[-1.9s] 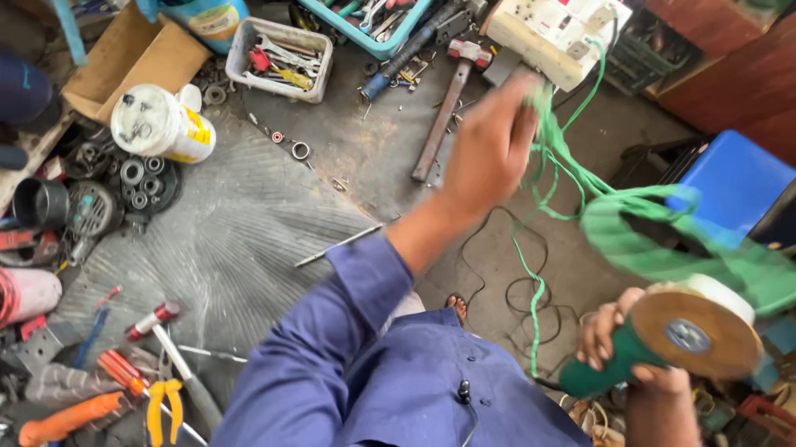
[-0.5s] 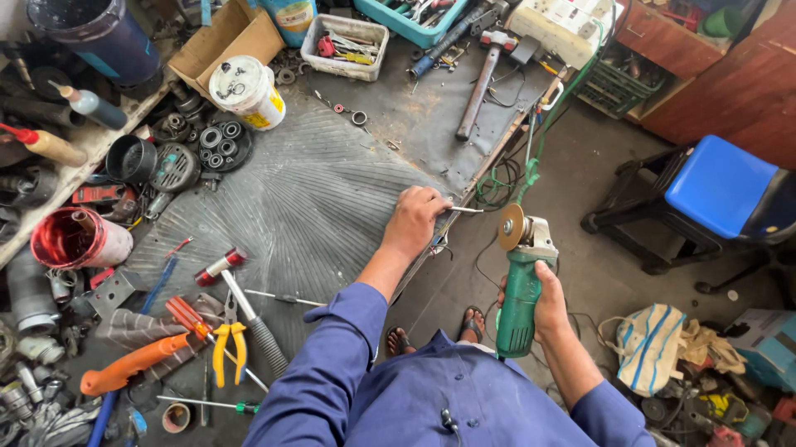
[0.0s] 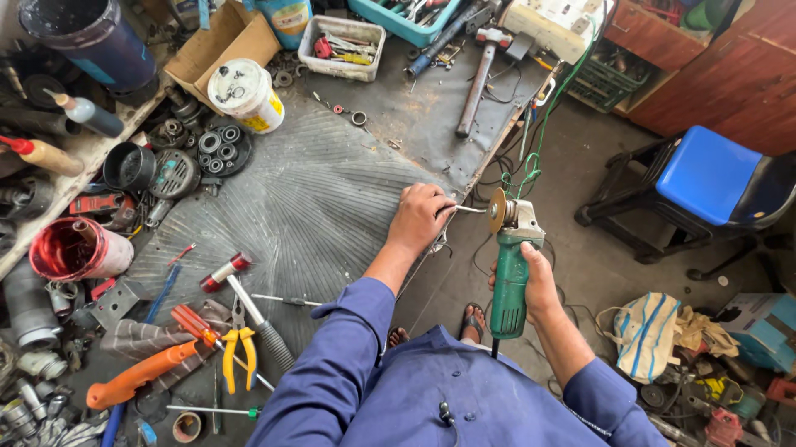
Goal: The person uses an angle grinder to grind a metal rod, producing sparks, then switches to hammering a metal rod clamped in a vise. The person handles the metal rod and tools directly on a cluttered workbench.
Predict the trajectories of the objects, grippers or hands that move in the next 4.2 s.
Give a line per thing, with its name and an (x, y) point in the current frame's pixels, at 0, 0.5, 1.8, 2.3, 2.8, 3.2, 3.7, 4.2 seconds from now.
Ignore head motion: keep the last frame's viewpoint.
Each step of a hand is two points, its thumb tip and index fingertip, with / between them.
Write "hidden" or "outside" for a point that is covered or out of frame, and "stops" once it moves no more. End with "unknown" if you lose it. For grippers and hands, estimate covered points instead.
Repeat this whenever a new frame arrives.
green angle grinder: (512, 262) (497, 261) (492, 255) stops
steel rod: (458, 207) (443, 209) (434, 210) stops
right hand: (528, 240)/(501, 250) (512, 239)/(482, 253) (504, 231)/(478, 243) (503, 230)/(478, 240) (501, 230)/(478, 236) (501, 228)/(480, 232) (503, 229)/(480, 236) (504, 230)/(483, 228)

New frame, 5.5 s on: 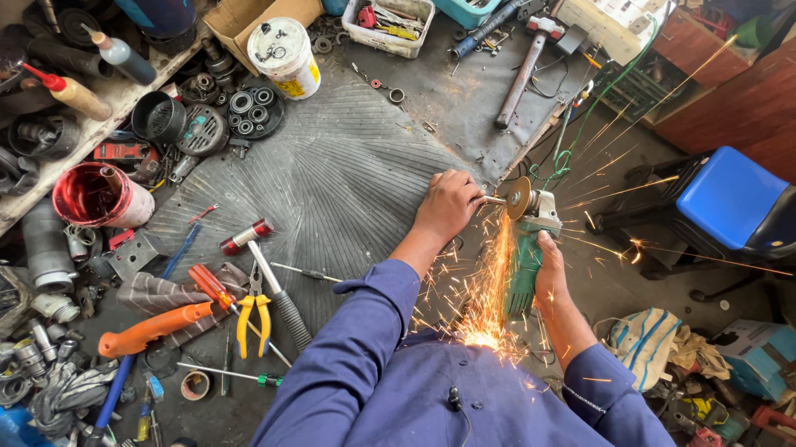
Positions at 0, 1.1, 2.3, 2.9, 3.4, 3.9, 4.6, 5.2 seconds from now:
green angle grinder: (529, 247) (529, 246) (568, 258) (565, 228) (457, 207) (411, 210) (385, 209) (377, 213)
steel rod: (480, 199) (482, 197) (481, 192) (373, 199) (444, 265) (397, 261) (344, 247) (348, 241)
left hand: (486, 199)/(483, 195) (487, 197)/(484, 193) (492, 190)/(482, 188) (401, 203)/(374, 209) (482, 262)/(476, 254) (416, 259)/(413, 260) (352, 256)/(335, 238) (357, 250)/(344, 236)
right hand: (542, 221)/(518, 219) (545, 221)/(520, 219) (603, 237)/(547, 238) (568, 214)/(534, 217) (457, 186)/(429, 202) (421, 237)/(424, 195) (415, 239)/(394, 193) (410, 239)/(386, 196)

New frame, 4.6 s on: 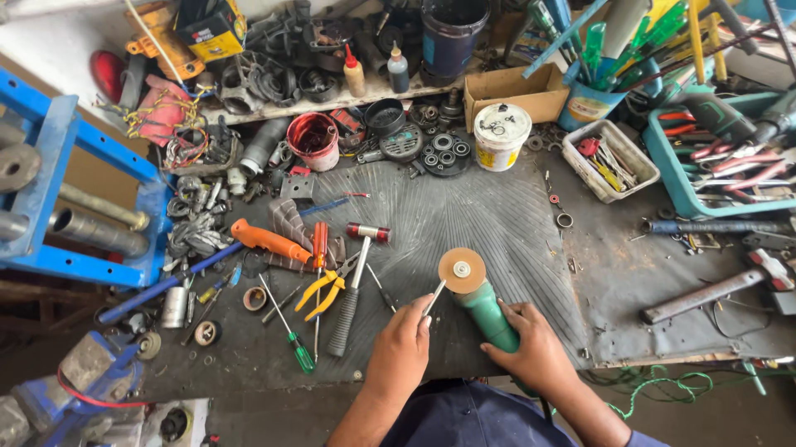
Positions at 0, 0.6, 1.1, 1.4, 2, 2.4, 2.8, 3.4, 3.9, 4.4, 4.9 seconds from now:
steel rod: (428, 308) (435, 307) (445, 311) (464, 329) (503, 318) (501, 319) (497, 316) (499, 316) (498, 315) (493, 336) (437, 322)
left hand: (427, 320)/(427, 296) (435, 320)/(435, 301) (446, 322)/(446, 310) (464, 329)/(469, 330) (498, 335)/(495, 329) (490, 351)/(506, 303) (484, 348)/(497, 301) (487, 353)/(501, 305) (487, 348)/(500, 306) (489, 350)/(496, 329) (437, 341)/(438, 322)
right hand: (486, 349)/(499, 298) (482, 345)/(491, 296) (483, 344)/(503, 315) (495, 368)/(500, 352) (508, 337)/(517, 330) (510, 335)/(517, 328) (505, 334)/(511, 328) (505, 335)/(513, 329) (503, 333)/(510, 327) (507, 323)/(507, 294) (470, 336)/(491, 303)

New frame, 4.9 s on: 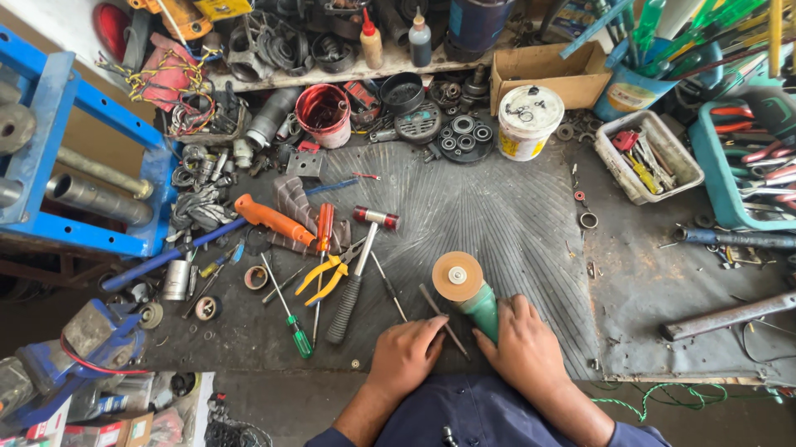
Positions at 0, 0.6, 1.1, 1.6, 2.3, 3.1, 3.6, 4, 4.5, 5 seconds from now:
steel rod: (443, 319) (446, 319) (439, 315) (438, 317) (439, 316) (445, 311) (429, 317) (405, 307) (405, 306) (419, 306)
thin metal rod with dark sleeve: (389, 287) (389, 287) (389, 287) (389, 287) (389, 287) (389, 287) (389, 287) (377, 277) (369, 292) (369, 292)
left hand: (440, 338)/(443, 320) (446, 338)/(455, 328) (455, 347)/(453, 312) (436, 338)/(443, 328) (493, 350)/(466, 335) (512, 350)/(473, 338) (449, 323)/(425, 311) (407, 314)/(396, 293) (408, 317)/(407, 308) (417, 322)/(421, 299)
right hand: (476, 335)/(501, 303) (476, 336)/(507, 280) (480, 330)/(496, 287) (477, 333)/(493, 281) (504, 302)/(498, 289) (503, 292)/(510, 293) (499, 292)/(509, 293) (498, 291)/(510, 294) (498, 291)/(504, 288) (478, 334)/(494, 289)

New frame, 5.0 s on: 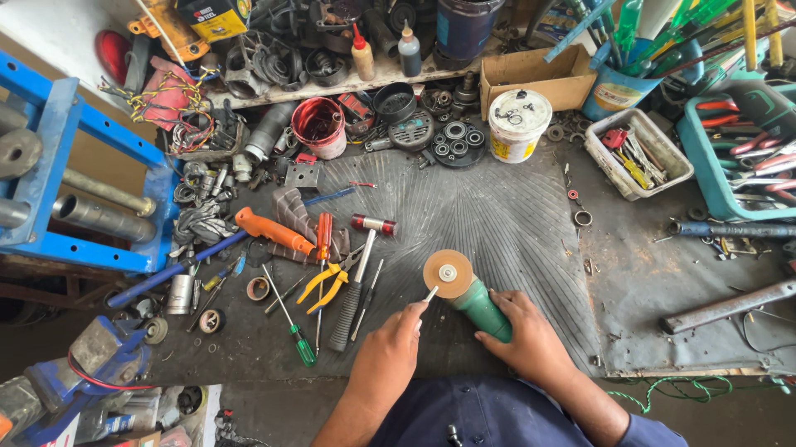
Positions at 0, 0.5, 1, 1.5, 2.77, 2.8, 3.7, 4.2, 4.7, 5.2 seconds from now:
green angle grinder: (479, 307) (479, 307) (478, 307) (480, 308) (484, 314) (484, 314) (530, 248) (519, 279) (523, 286) (523, 288)
steel rod: (419, 310) (420, 312) (422, 313) (424, 321) (519, 368) (526, 361) (656, 289) (621, 332) (612, 300) (606, 294)
left hand: (417, 327)/(420, 303) (419, 330)/(421, 310) (421, 331)/(423, 309) (426, 331)/(423, 315) (488, 366)/(497, 350) (488, 361)/(495, 346) (541, 284)/(512, 254) (505, 314)/(497, 264) (527, 308)/(504, 270) (529, 312)/(506, 272)
right hand: (479, 336)/(493, 291) (480, 336)/(493, 293) (479, 337)/(492, 292) (479, 335)/(493, 292) (527, 368)/(516, 360) (534, 367)/(522, 359) (651, 301)/(653, 295) (622, 343)/(624, 331) (617, 314)/(616, 295) (610, 308)/(607, 292)

